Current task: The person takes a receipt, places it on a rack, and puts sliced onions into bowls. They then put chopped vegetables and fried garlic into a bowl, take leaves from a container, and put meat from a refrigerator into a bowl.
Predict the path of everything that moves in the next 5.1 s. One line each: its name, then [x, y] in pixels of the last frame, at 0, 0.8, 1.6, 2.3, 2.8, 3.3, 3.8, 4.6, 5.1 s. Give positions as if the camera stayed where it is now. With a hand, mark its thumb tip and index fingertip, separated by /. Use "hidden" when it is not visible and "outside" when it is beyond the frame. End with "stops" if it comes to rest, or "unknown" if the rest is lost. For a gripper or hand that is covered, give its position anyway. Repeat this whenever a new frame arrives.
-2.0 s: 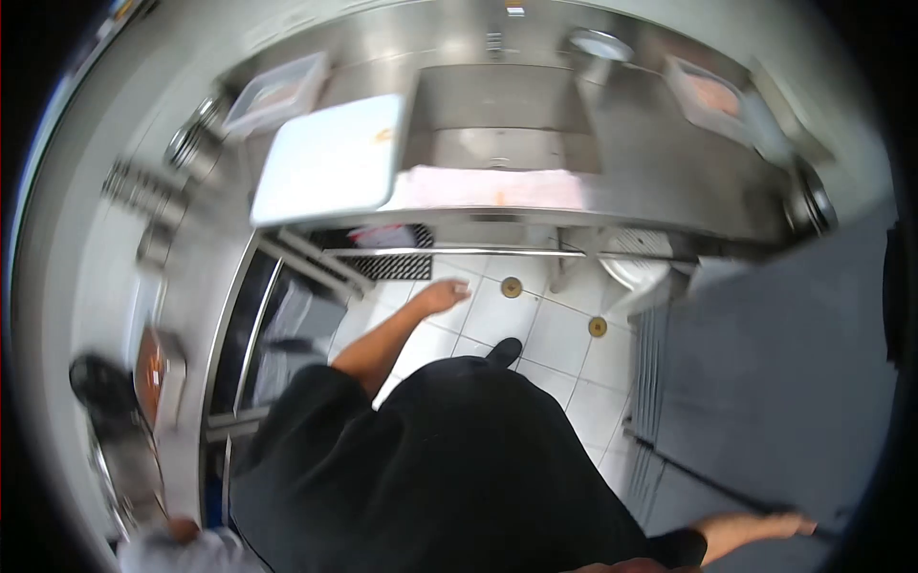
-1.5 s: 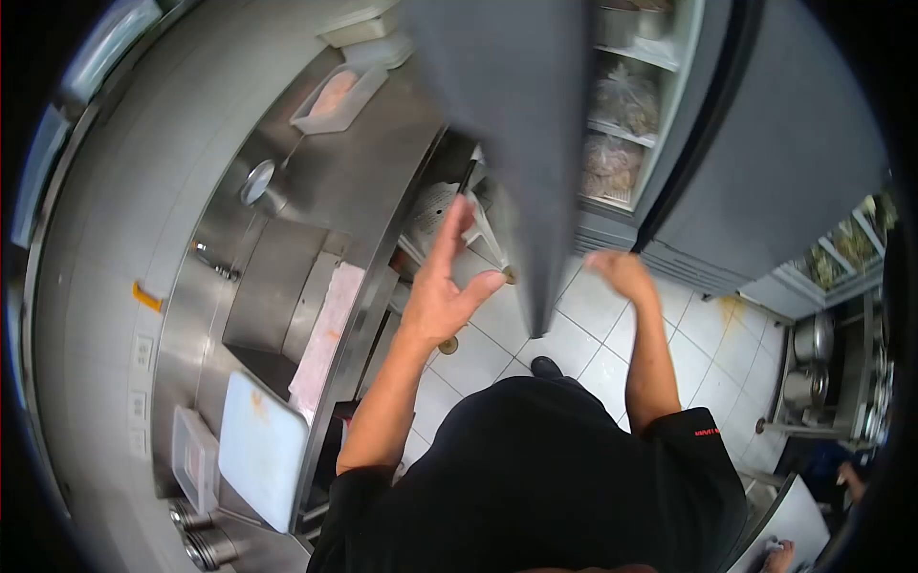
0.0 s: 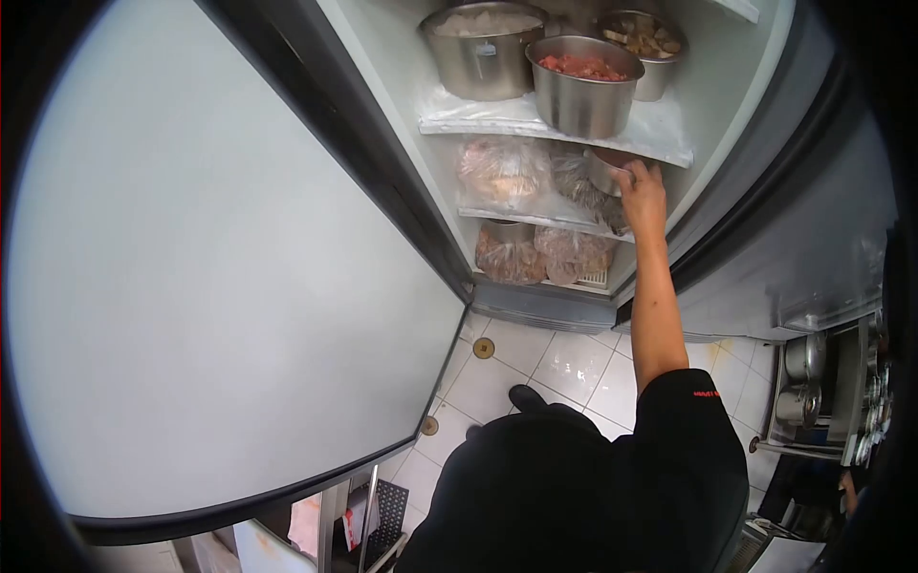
small steel container of red food: [610, 169] [602, 42] [635, 95] [604, 190] [620, 165] stops
large plastic bag of meat portions: [502, 172] [502, 172] [502, 172] [502, 172] [502, 172] [502, 172] [499, 169] [520, 180] [500, 168]
left hand: [430, 472]/[418, 471] [450, 458]/[448, 456] [455, 455]/[453, 454] [455, 451]/[454, 452] [458, 456]/[455, 455] [453, 450]/[448, 447] [469, 393]/[459, 384] [512, 140]/[503, 129] [489, 200]/[483, 184]
right hand: [612, 169]/[625, 167] [633, 46]/[651, 56] [638, 35]/[650, 47] [612, 206]/[626, 204] [620, 174]/[642, 166] [532, 159]/[534, 146] [527, 133]/[530, 121] [544, 162]/[543, 153] [538, 198]/[530, 189]

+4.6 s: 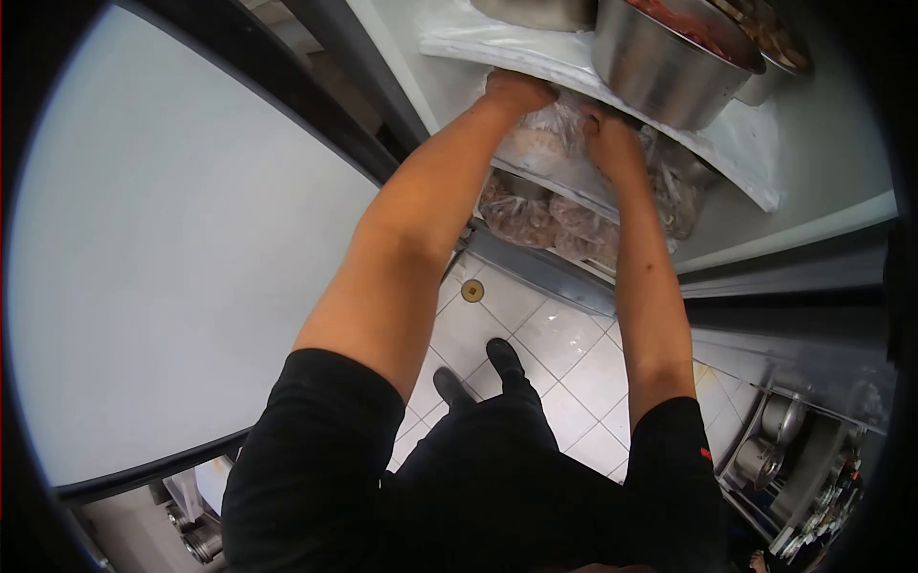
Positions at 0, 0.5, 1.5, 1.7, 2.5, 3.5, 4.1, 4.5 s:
gray refrigerator door: [194, 272] [194, 272] [194, 272] [194, 272] [194, 272] [194, 272] [283, 367] [301, 555]
large plastic bag of meat portions: [548, 138] [519, 119] [502, 133] [509, 134] [509, 123] [463, 200] hidden hidden
small plastic bag for chicken: hidden hidden hidden hidden [580, 120] [324, 412] outside outside
left hand: [552, 85]/[543, 68] [498, 155]/[496, 132] [502, 212]/[504, 205] [502, 213]/[503, 203] [547, 208]/[548, 184] [352, 421]/[335, 383] outside outside
right hand: [585, 124]/[587, 112] [563, 169]/[556, 154] [519, 121]/[520, 95] [522, 128]/[528, 106] [561, 135]/[577, 95] [330, 424]/[327, 383] [208, 476]/[190, 460] outside

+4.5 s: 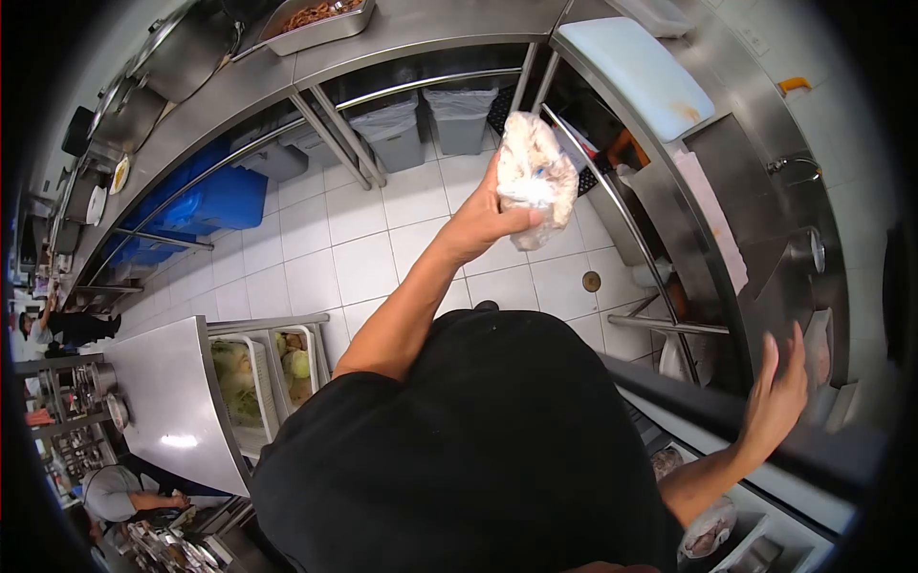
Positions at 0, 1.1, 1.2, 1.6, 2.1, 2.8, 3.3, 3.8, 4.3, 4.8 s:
gray refrigerator door: [767, 437] [712, 474] [712, 474] [712, 474] [712, 474] [712, 474] [712, 474] [712, 474] [712, 474] hidden
small plastic bag for chicken: [535, 178] hidden hidden [559, 77] [445, 19] [390, 23] [391, 12] [410, 40] [623, 14] [681, 33]
shallow steel bowl: hidden outside outside outside outside outside outside [622, 0] [663, 68] [663, 68]

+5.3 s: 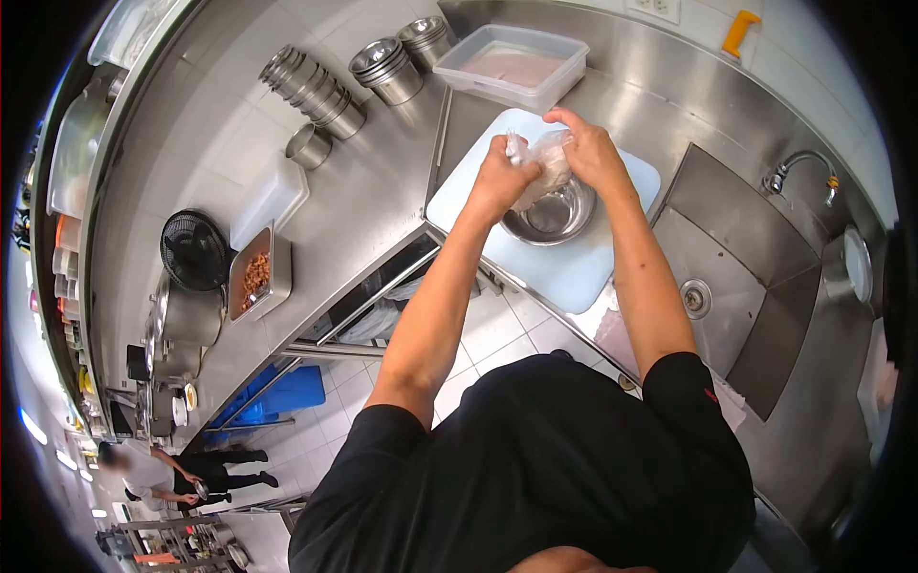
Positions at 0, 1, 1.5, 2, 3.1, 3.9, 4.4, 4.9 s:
small plastic bag for chicken: [542, 165] [532, 156] [547, 167] [536, 119] hidden hidden hidden hidden
shallow steel bowl: [549, 208] [549, 208] [549, 208] [549, 208] [497, 229] [247, 438] [225, 455] [210, 476]
raw chicken pieces: hidden [538, 162] [545, 186] [550, 198] [474, 235] [225, 443] [214, 462] [197, 482]
left hand: [540, 160]/[524, 146] [498, 137]/[489, 123] [537, 154]/[537, 153] [517, 112]/[517, 106] [322, 317]/[324, 317] [248, 453]/[259, 453] [224, 471]/[233, 467] [209, 493]/[216, 483]
right hand: [568, 139]/[552, 120] [567, 166]/[556, 156] [562, 108]/[548, 110] [564, 119]/[552, 99] [517, 234]/[527, 202] [246, 430]/[226, 415] [236, 452]/[220, 456] [201, 480]/[202, 476]

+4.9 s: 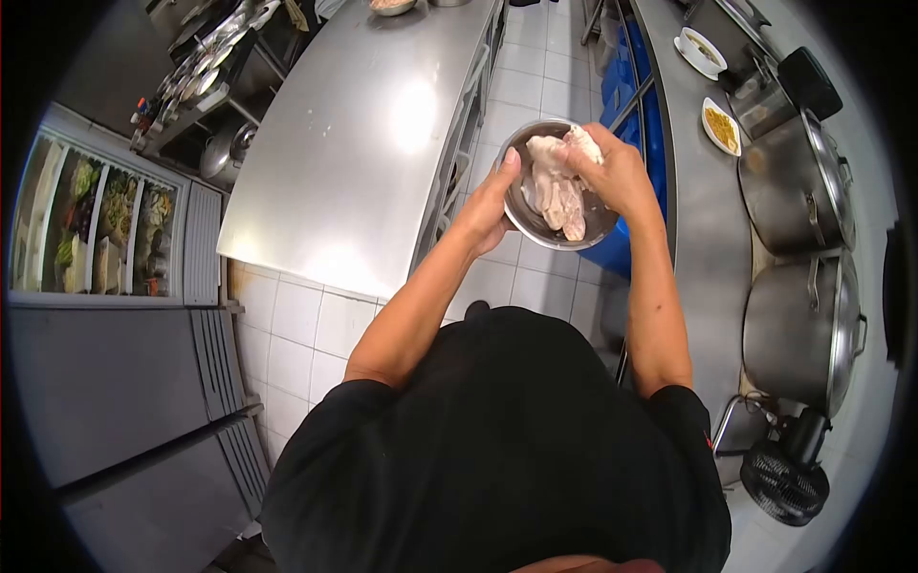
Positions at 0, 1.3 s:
shallow steel bowl: [559, 185] outside
raw chicken pieces: [559, 183] outside
left hand: [511, 151]/[535, 161] outside
right hand: [563, 153]/[575, 141] outside

